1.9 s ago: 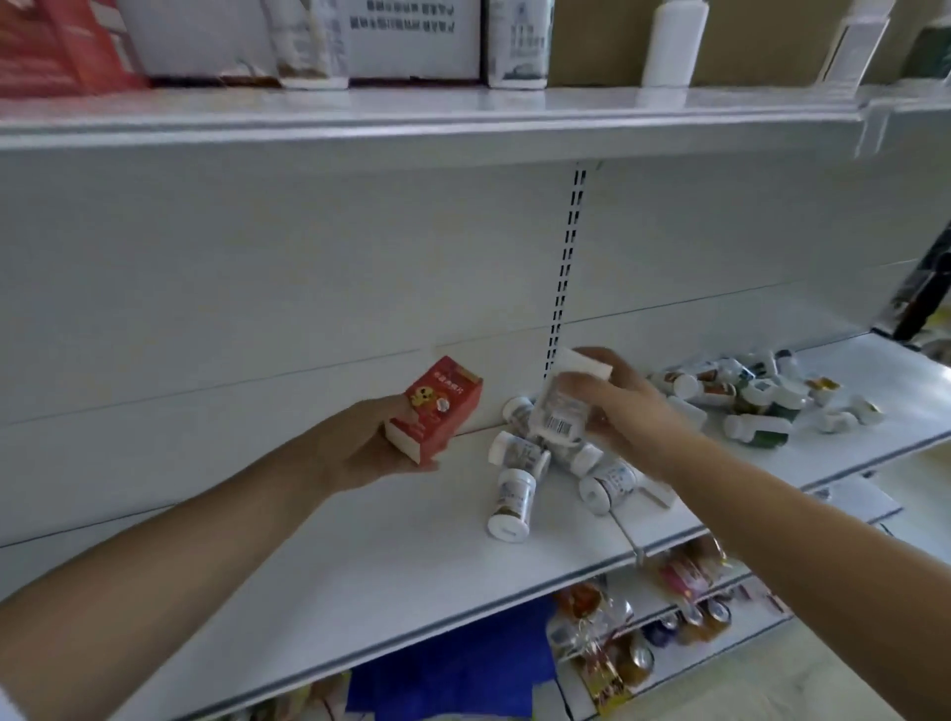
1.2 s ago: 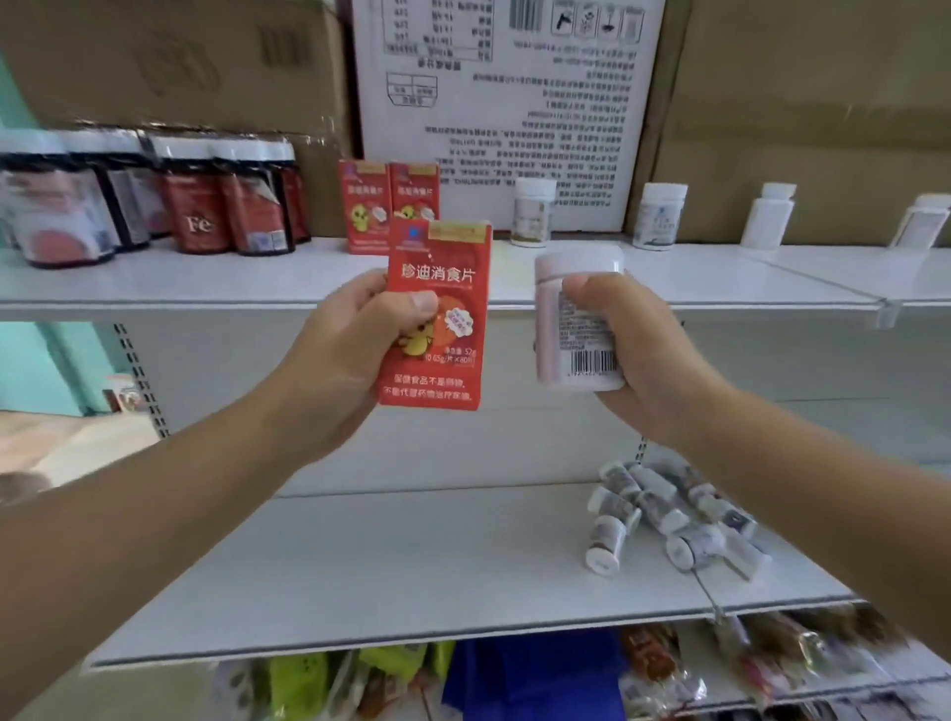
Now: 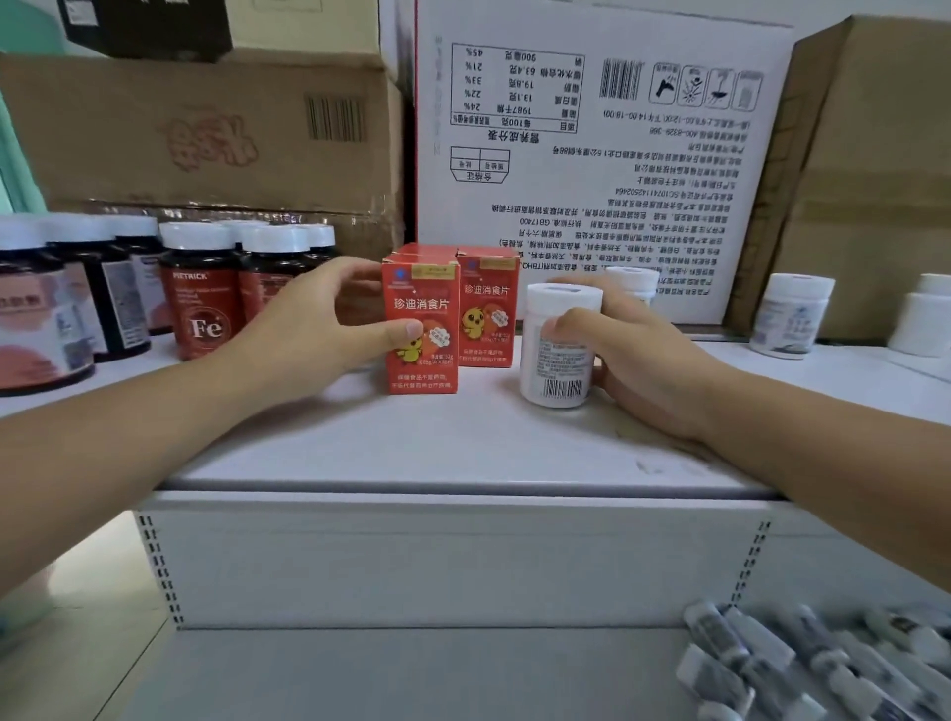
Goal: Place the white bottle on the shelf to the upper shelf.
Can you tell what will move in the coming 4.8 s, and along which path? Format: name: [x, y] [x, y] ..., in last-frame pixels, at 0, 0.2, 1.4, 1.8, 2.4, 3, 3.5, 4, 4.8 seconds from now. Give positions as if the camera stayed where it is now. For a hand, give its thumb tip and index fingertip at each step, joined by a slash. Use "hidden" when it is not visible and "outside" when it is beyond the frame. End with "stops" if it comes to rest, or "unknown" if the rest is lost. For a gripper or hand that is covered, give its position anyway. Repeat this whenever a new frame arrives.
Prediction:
red medicine box: [421, 327] [421, 326] [415, 304] stops
white bottle with grey label: [559, 345] [556, 345] [821, 264] [906, 258] [862, 317] [846, 315] stops
left hand: [428, 328]/[407, 277] [426, 329]/[419, 282] [694, 374]/[664, 357] [753, 372]/[731, 355] [782, 382]/[742, 373] [811, 374]/[729, 368] [935, 444]/[774, 388] outside outside
right hand: [538, 335]/[529, 294] [544, 334]/[535, 277] [796, 237]/[794, 228] [886, 230]/[875, 222] [863, 300]/[836, 284] [890, 281]/[896, 264] outside outside outside/[836, 716]

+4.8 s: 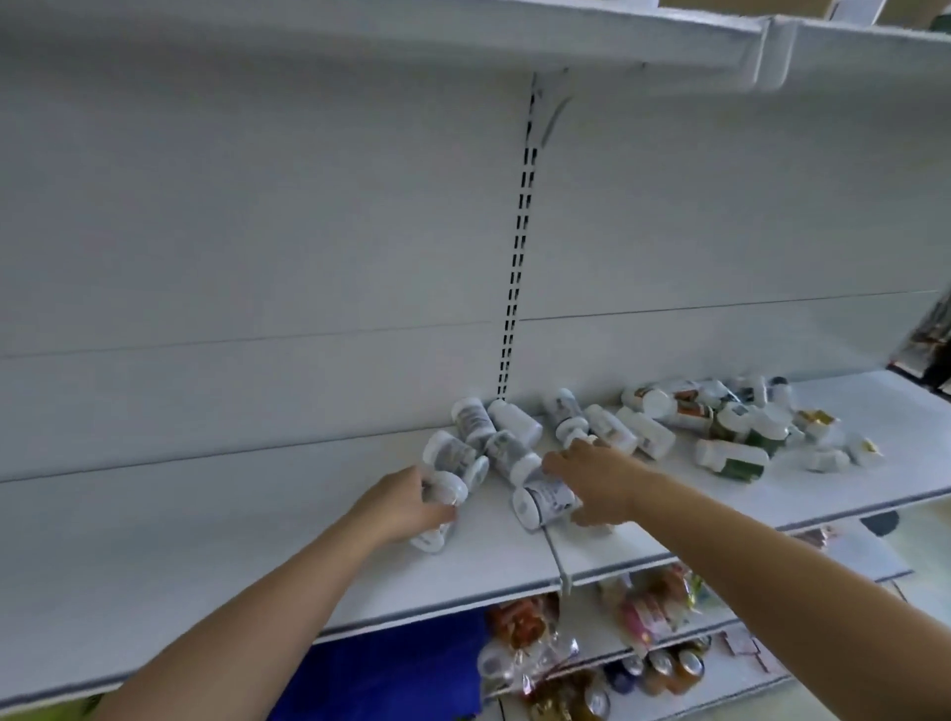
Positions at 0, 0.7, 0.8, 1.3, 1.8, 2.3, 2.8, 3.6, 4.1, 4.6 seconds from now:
white bottle with gold label: [437, 511] [405, 407] [383, 380] outside outside outside outside outside stops
white bottle with grey label: [544, 501] [542, 343] [558, 296] outside outside outside outside outside stops
left hand: [458, 509]/[438, 499] [440, 385]/[422, 372] [397, 337]/[387, 321] outside outside outside outside outside outside outside
right hand: [573, 512]/[548, 465] [582, 306]/[530, 322] [630, 205]/[545, 249] unknown

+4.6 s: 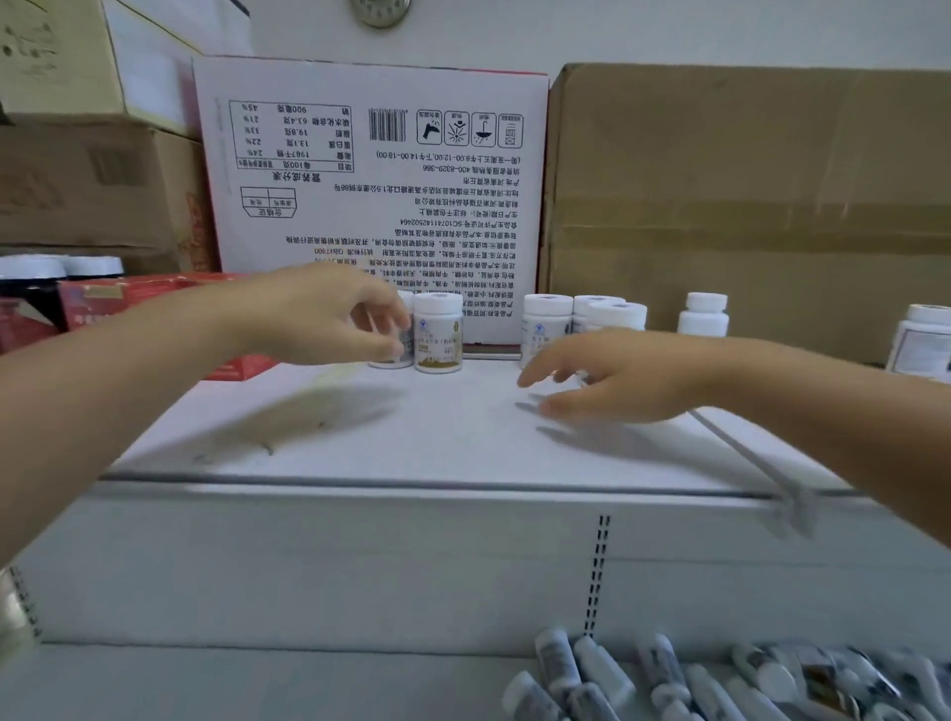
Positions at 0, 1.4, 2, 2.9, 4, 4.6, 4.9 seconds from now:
white bottle with gold label: [532, 700] outside [523, 686] [407, 459] [368, 352] [371, 343] [377, 341]
white bottle with gold label: [593, 705] outside [632, 671] [708, 441] [455, 352] [447, 345] [443, 344]
left hand: [401, 346]/[411, 331] outside/[556, 701] [525, 663]/[535, 684] [360, 544]/[401, 402] [394, 315]/[359, 305] [362, 377]/[370, 346] [366, 374]/[367, 362]
right hand: [535, 399]/[512, 382] outside/[622, 708] [648, 658]/[648, 644] [673, 371]/[628, 384] [431, 333]/[446, 299] [430, 358]/[465, 314] [429, 364]/[463, 331]

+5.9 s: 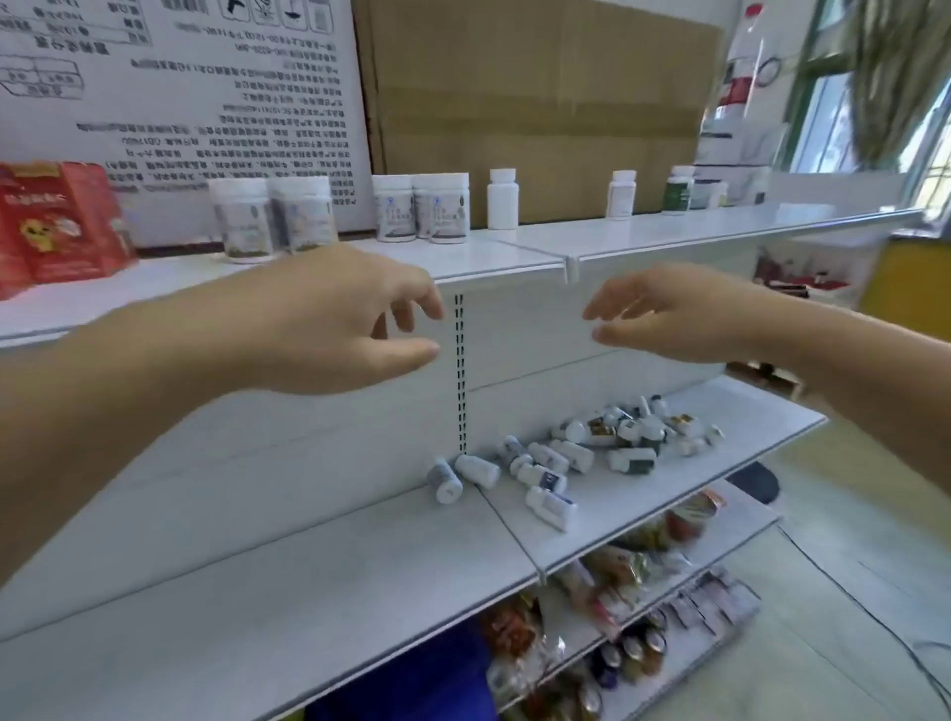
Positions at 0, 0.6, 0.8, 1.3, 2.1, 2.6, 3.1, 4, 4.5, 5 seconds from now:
white bottle with gold label: [443, 480] [443, 480] [447, 481] [455, 479] [444, 352] [371, 223] [344, 199] [308, 203] [305, 221] [262, 224]
white bottle with blue label: [551, 507] [551, 507] [551, 507] [531, 475] [553, 319] [476, 198] [447, 180] [398, 198] [392, 214] [391, 215]
left hand: [440, 345]/[445, 320] [465, 474]/[458, 464] [457, 473]/[448, 473] [474, 474]/[468, 478] [483, 316]/[487, 323] [383, 157]/[414, 182] [366, 142]/[381, 156] [331, 165]/[315, 168] [337, 188]/[309, 183] [295, 208]/[266, 180]
right hand: [586, 330]/[577, 323] [587, 474]/[582, 461] [554, 498]/[567, 497] [532, 502]/[541, 473] [528, 302]/[516, 305] [453, 175]/[431, 181] [427, 157]/[413, 166] [384, 188]/[371, 185] [383, 210]/[373, 195] [376, 210]/[374, 197]

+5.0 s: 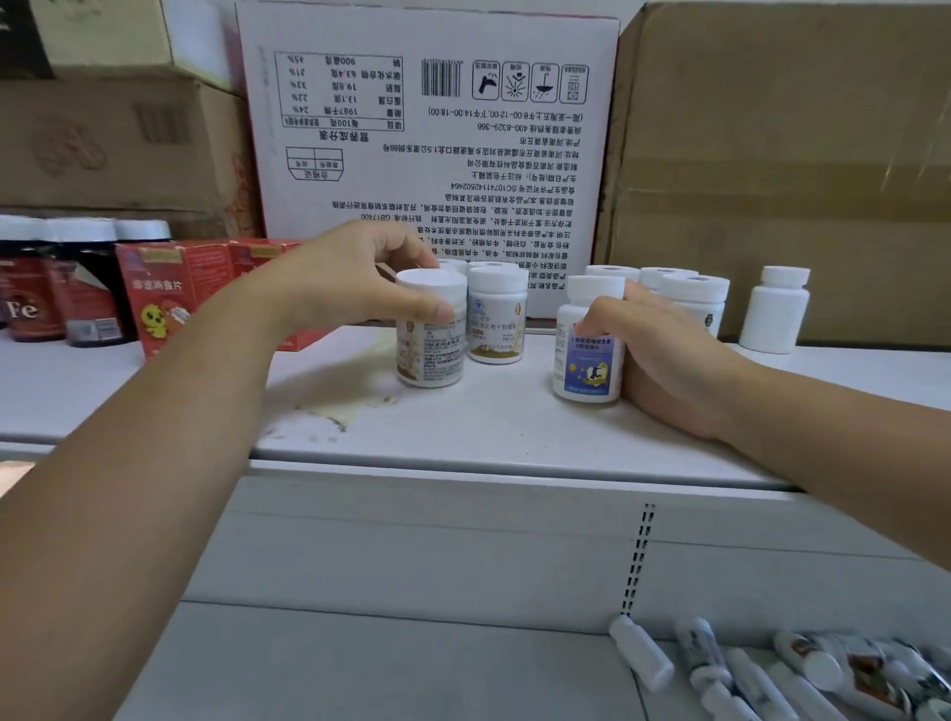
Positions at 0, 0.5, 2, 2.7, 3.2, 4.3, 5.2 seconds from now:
white bottle with blue label: [590, 339] [589, 339] [861, 314] [835, 312] stops
white bottle with blue label: [642, 653] [642, 653] [642, 653] [642, 653] [642, 653] [642, 653] [685, 677]
white bottle with blue label: [731, 708] [731, 708] [731, 708] [731, 708] [731, 708] [731, 708] [787, 701]
left hand: [462, 323]/[449, 277] [450, 302]/[432, 242] [865, 395]/[829, 378] [855, 397]/[823, 380] [861, 394]/[822, 375] [621, 692]/[607, 661] [726, 684]/[686, 651]
right hand: [570, 331]/[573, 310] [559, 330]/[559, 306] [847, 317]/[838, 289] [835, 334]/[848, 305] outside/[935, 384] outside/[807, 705] [772, 702]/[793, 682]

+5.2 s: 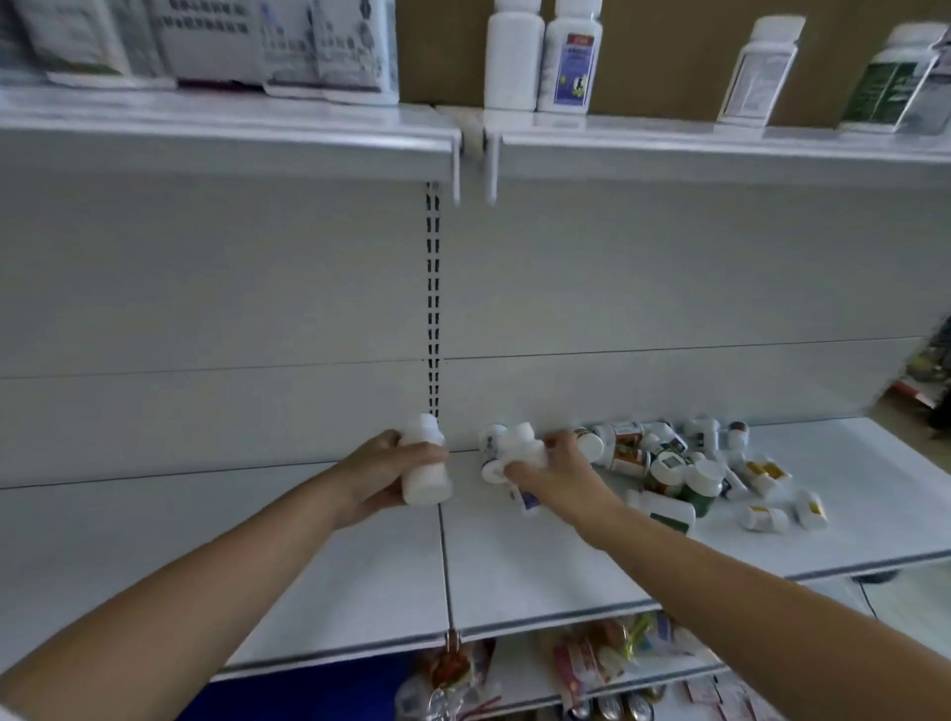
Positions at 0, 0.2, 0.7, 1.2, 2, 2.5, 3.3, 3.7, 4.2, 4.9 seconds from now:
white bottle with blue label: [425, 459] [387, 446] outside outside [524, 45] [521, 54] [523, 49] [523, 49] [523, 49] hidden
white bottle with blue label: [523, 465] [528, 452] [740, 74] outside [626, 62] [599, 58] [597, 55] [597, 55] [597, 55] hidden
left hand: [450, 455]/[442, 442] [419, 432]/[436, 422] unknown
right hand: [500, 466]/[533, 451] [506, 411]/[497, 426] outside outside [610, 80]/[611, 31] [598, 96]/[616, 57] [748, 91]/[714, 82] [851, 354]/[786, 306] [623, 502]/[618, 474] [526, 460]/[543, 470]

